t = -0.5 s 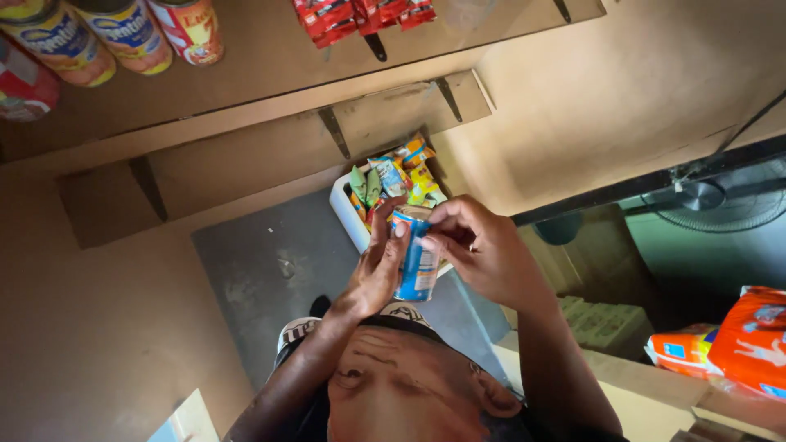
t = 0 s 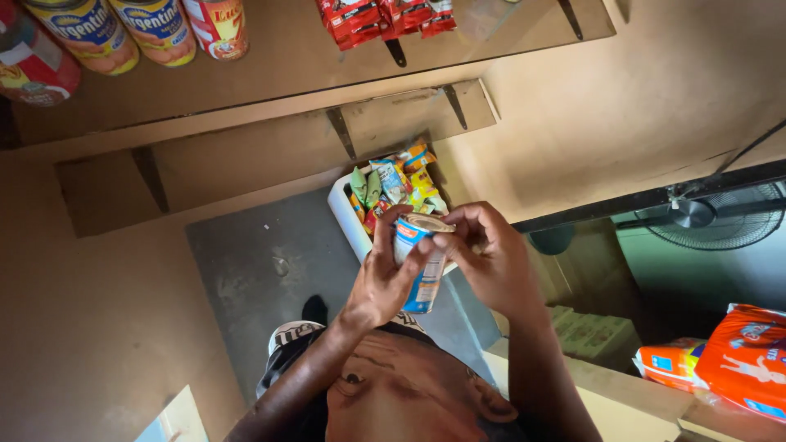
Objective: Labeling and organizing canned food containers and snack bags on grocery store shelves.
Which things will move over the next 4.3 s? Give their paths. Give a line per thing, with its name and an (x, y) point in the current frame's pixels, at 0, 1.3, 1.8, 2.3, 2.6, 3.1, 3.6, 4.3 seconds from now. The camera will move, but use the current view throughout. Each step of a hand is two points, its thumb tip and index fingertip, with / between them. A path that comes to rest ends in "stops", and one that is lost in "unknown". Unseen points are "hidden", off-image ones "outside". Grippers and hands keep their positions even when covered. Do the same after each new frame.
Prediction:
blue and white labeled can: (419, 262) (450, 205) (539, 171) (560, 86) (573, 11) outside outside outside
left hand: (422, 241)/(406, 207) (435, 200)/(423, 149) (575, 159)/(541, 134) (543, 94)/(566, 57) (571, 24)/outside outside outside outside
right hand: (436, 240)/(451, 224) (442, 237)/(456, 185) (565, 189)/(543, 156) (541, 121)/(578, 71) (549, 32)/outside outside outside outside

